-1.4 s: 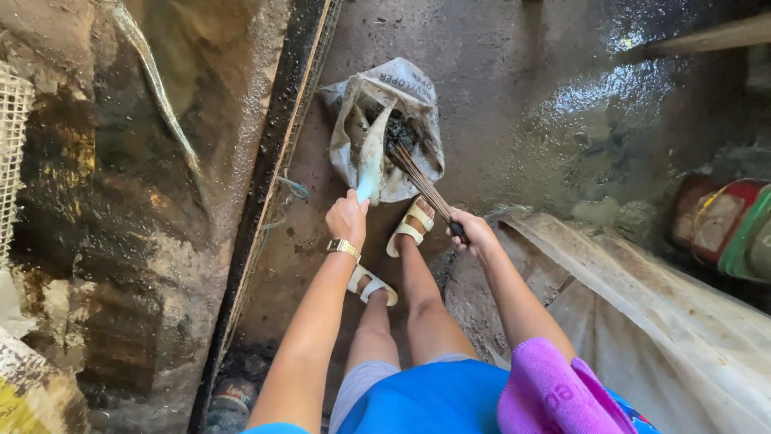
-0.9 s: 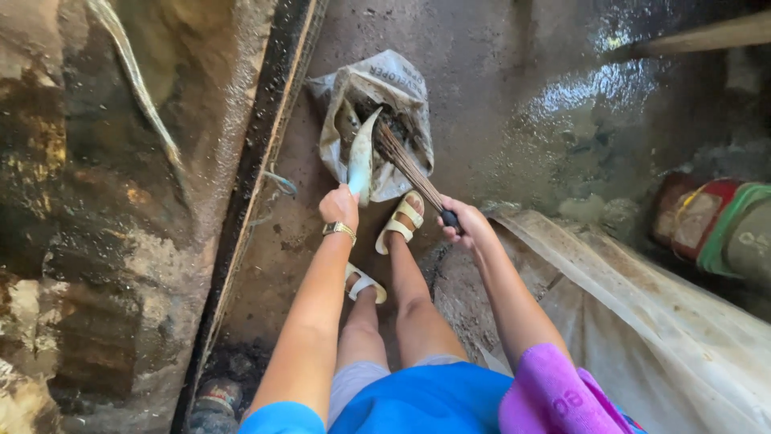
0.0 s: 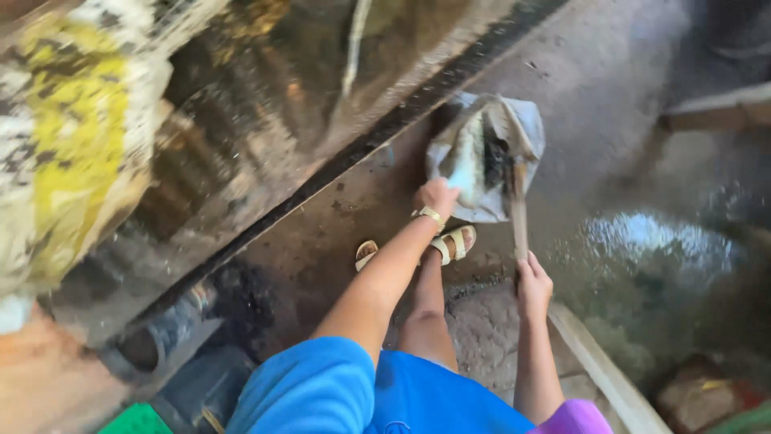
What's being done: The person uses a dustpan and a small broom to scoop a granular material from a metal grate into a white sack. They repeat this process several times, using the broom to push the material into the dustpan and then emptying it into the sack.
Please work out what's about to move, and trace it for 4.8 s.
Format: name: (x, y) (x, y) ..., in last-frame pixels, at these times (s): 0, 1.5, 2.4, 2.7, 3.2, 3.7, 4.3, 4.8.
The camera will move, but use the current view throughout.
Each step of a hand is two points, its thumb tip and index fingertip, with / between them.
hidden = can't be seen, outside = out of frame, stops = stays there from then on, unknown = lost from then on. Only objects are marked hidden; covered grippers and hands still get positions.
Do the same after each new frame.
light blue plastic dustpan: (465, 154) (249, 178) (241, 129) (247, 146) (241, 140) (239, 115) (246, 115) (275, 146)
small stick broom: (519, 217) (416, 205) (473, 234) (464, 232) (484, 225) (505, 229) (501, 235) (492, 231)
left hand: (459, 188)/(449, 190) (263, 217)/(289, 223) (251, 189)/(273, 185) (262, 201)/(283, 197) (257, 176)/(281, 181) (255, 157)/(273, 161) (266, 173)/(279, 174) (286, 205)/(300, 203)
right hand: (518, 259)/(528, 250) (442, 272)/(448, 249) (486, 309)/(495, 284) (483, 305)/(489, 279) (500, 297)/(507, 274) (514, 300)/(522, 277) (516, 309)/(524, 289) (507, 305)/(514, 282)

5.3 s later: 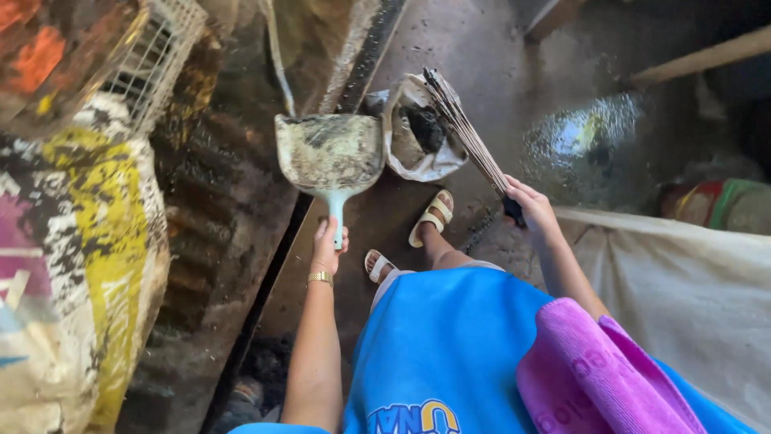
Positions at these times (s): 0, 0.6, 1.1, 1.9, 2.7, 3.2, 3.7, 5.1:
light blue plastic dustpan: (330, 157) (437, 106) (443, 92) (430, 76) (450, 66) (430, 82) (432, 56) outside
small stick broom: (472, 145) (468, 135) (457, 123) (456, 119) (463, 138) (472, 152) (459, 132) (466, 112)
left hand: (334, 212)/(340, 213) (406, 161)/(400, 165) (412, 147)/(405, 154) (407, 142)/(396, 150) (400, 140)/(394, 133) (389, 156)/(381, 154) (391, 130)/(385, 134) outside/(417, 1)
right hand: (506, 186)/(505, 174) (491, 182)/(495, 169) (473, 155)/(471, 148) (481, 154)/(479, 148) (487, 173)/(487, 167) (487, 186)/(490, 181) (472, 177)/(476, 174) (494, 152)/(489, 146)

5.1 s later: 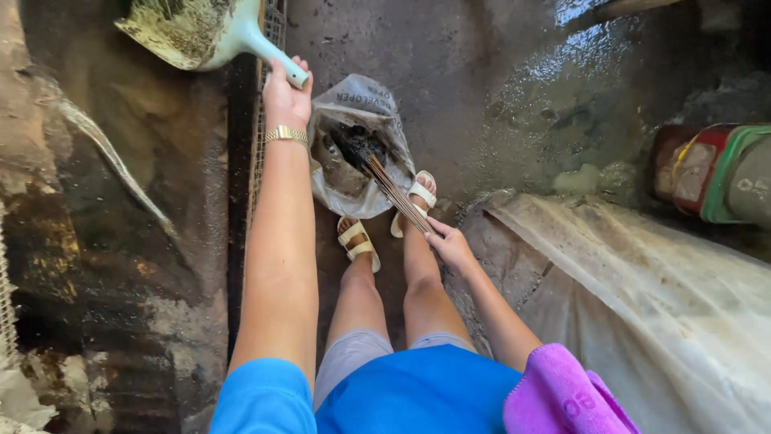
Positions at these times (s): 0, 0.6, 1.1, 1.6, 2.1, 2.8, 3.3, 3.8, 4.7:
light blue plastic dustpan: (199, 30) (182, 37) stops
small stick broom: (388, 183) (392, 186) (388, 194) (403, 207) (393, 169) (399, 170) (387, 137) (368, 168) (375, 164)
left hand: (273, 58)/(286, 54) (323, 210)/(322, 211) (337, 204)/(331, 205) (350, 217)/(353, 220) (339, 211)/(337, 218) (357, 206)/(354, 214) (341, 209)/(338, 217) (340, 211)/(337, 219) (336, 214)/(333, 222)
right hand: (428, 234)/(424, 216) (434, 240)/(433, 221) (428, 253)/(429, 235) (436, 255)/(438, 235) (417, 207)/(413, 192) (423, 195)/(419, 188) (407, 169)/(406, 162) (387, 191)/(384, 187) (405, 198)/(399, 188)

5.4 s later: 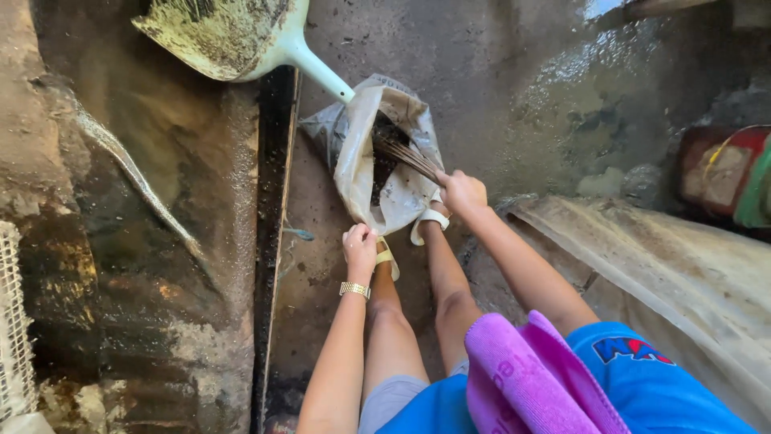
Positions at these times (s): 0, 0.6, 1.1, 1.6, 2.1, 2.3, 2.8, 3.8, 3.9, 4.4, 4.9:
small stick broom: (412, 158) (403, 177) (400, 195) (417, 149) (436, 180) (444, 164) (411, 195) (406, 199) (401, 206) (390, 239) (428, 134)
white sack: (381, 152) (382, 154) (383, 148) (379, 147) (383, 147) (379, 146) (383, 146) (383, 149) (382, 151) (374, 169) (382, 145)
left hand: (376, 230)/(369, 236) (388, 238)/(381, 243) (387, 225)/(380, 231) (374, 222)/(369, 229) (386, 225)/(380, 231) (385, 219)/(379, 224) (380, 211)/(374, 220) (349, 197)/(347, 210) (344, 210)/(343, 222) (334, 256)/(338, 266) (370, 196)/(365, 213)
right hand: (441, 189)/(435, 179) (425, 182)/(429, 185) (416, 210)/(412, 209) (443, 167)/(437, 160) (470, 199)/(462, 192) (484, 192)/(476, 177) (436, 216)/(428, 209) (429, 226)/(422, 212) (425, 230)/(417, 220) (411, 261)/(408, 257) (434, 159)/(435, 154)

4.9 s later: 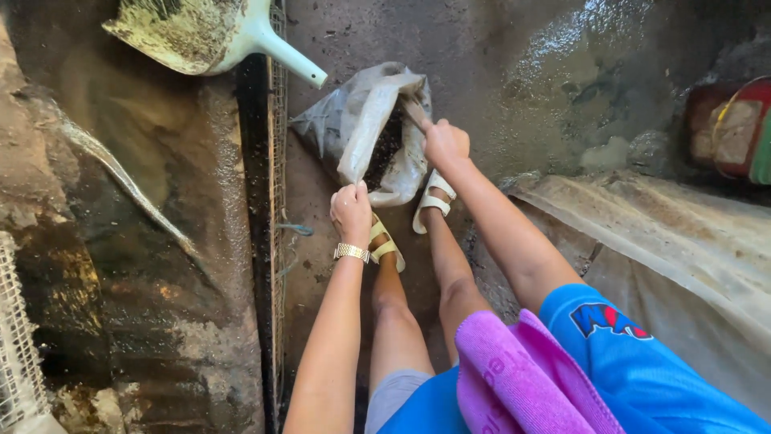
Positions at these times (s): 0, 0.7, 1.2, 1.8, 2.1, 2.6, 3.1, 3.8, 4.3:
small stick broom: (417, 115) (405, 152) (415, 180) (442, 185) (504, 168) (531, 156) (585, 153) (442, 172) (417, 174)
left hand: (362, 182)/(358, 201) (320, 163)/(328, 176) (358, 219)/(355, 232) (357, 379)/(364, 385) (359, 400)/(363, 395) (393, 421)/(394, 420) (370, 407)/(370, 407) (378, 292)/(377, 290) (363, 178)/(363, 187)
right hand: (425, 140)/(426, 135) (432, 186)/(426, 171) (455, 206)/(445, 189) (503, 194)/(496, 172) (576, 174)/(567, 153) (636, 157)/(606, 127) (673, 166)/(665, 135) (475, 198)/(473, 174) (446, 195)/(442, 182)

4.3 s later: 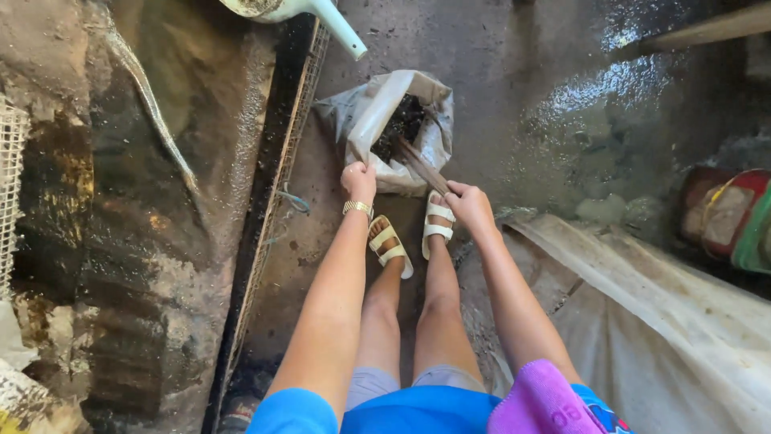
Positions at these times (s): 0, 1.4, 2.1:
small stick broom: (424, 169) (401, 177) hidden
left hand: (372, 167)/(370, 175) (374, 185)/(370, 193) (374, 180)/(369, 189)
right hand: (446, 194)/(445, 183) (421, 197)/(415, 192) (403, 212)/(398, 208)

